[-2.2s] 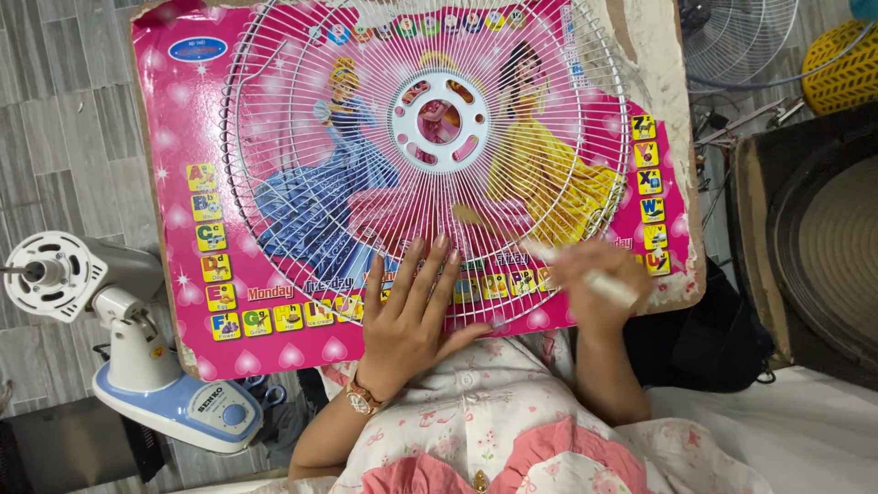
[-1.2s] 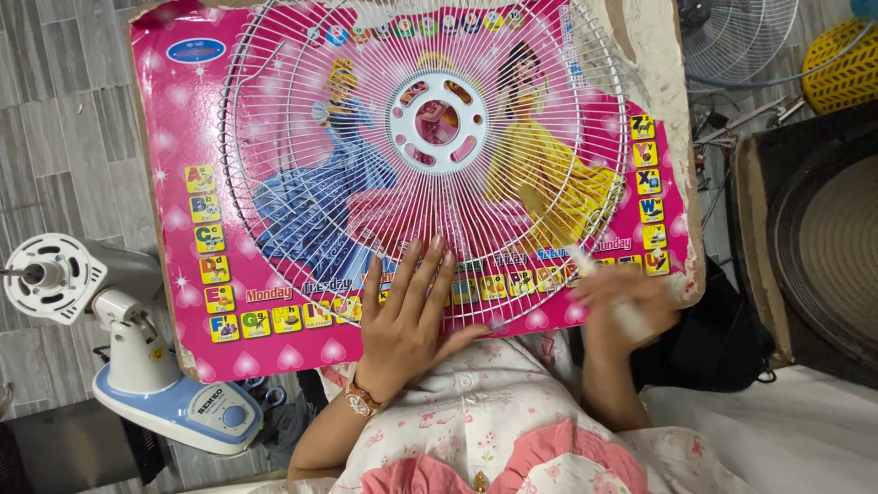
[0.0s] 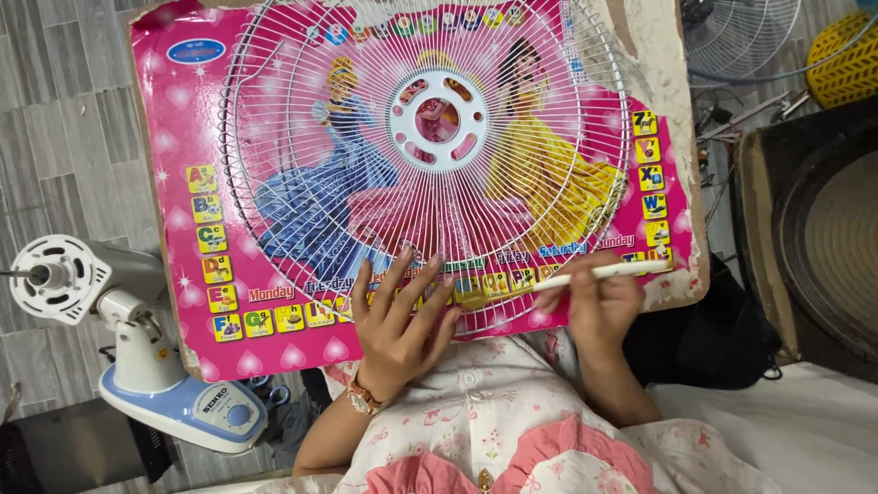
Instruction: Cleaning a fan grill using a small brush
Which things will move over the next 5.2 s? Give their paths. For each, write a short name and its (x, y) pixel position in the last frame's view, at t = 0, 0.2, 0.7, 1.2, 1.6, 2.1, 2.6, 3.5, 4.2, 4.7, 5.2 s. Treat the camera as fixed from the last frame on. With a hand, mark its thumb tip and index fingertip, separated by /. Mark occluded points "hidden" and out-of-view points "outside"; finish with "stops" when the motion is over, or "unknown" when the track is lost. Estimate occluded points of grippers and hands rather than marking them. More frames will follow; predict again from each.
white wire fan grill: (438, 121) (439, 121) (437, 120) (438, 120) (439, 115) (445, 116) (451, 116) stops
small white-handled brush: (565, 280) (604, 259) (597, 271) (675, 255) (619, 259) (618, 284) (586, 293) (640, 265) (599, 258) (655, 220) (589, 246)
left hand: (458, 303)/(458, 279) (459, 304)/(458, 281) (457, 304)/(457, 281) (449, 326)/(445, 298) (427, 327)/(418, 281) (494, 338)/(468, 268) (501, 327)/(470, 257) (505, 331)/(469, 257) (509, 339)/(446, 253) (502, 330)/(437, 250) (501, 326)/(439, 249)
right hand: (598, 263)/(580, 268) (633, 254)/(611, 257) (619, 266)/(602, 264) (698, 239)/(661, 248) (615, 232)/(599, 250) (637, 274)/(633, 276) (620, 274)/(595, 282) (667, 254)/(653, 256) (637, 240)/(625, 241) (674, 214)/(654, 220) (597, 239)/(585, 239)

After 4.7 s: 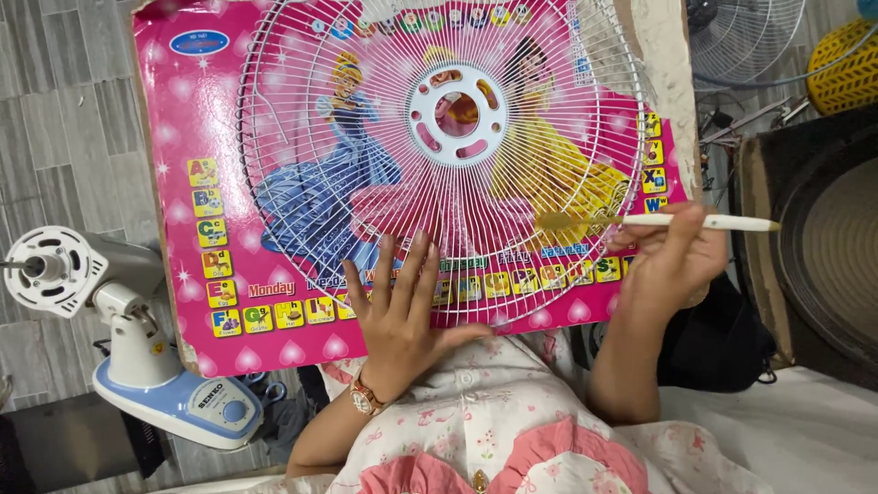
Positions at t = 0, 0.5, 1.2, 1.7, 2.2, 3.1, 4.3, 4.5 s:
small white-handled brush: (656, 220) (590, 244) (581, 275) (559, 293) (708, 261) (640, 260) (581, 303) (629, 296)
left hand: (501, 327)/(438, 245) (500, 323)/(440, 244) (501, 327)/(439, 243) (496, 323)/(438, 246) (502, 331)/(440, 249) (486, 323)/(441, 247) (492, 327)/(477, 276) (489, 329)/(471, 277)
right hand: (676, 214)/(655, 220) (598, 238)/(586, 237) (603, 261)/(592, 259) (576, 284)/(568, 282) (744, 252)/(727, 256) (650, 219)/(623, 246) (579, 286)/(585, 290) (654, 287)/(631, 286)

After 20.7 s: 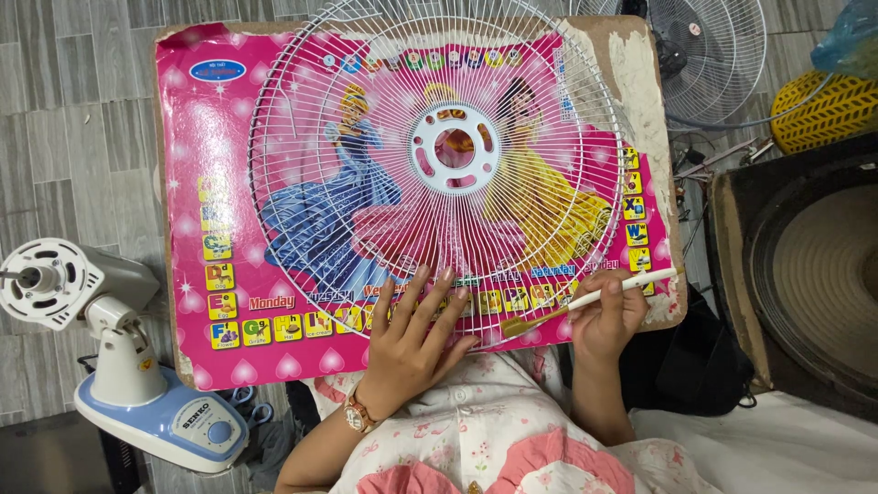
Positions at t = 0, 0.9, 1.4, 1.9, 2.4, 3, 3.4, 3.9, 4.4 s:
small white-handled brush: (590, 298) (590, 298) (589, 298) (589, 298) (641, 286) (674, 279) (662, 276) (618, 286) (564, 319)
right hand: (622, 281)/(597, 291) (622, 282)/(596, 291) (622, 282)/(595, 291) (621, 281)/(595, 291) (675, 281)/(644, 282) (692, 270)/(675, 276) (682, 273)/(669, 282) (634, 274)/(621, 301) (587, 310)/(583, 331)

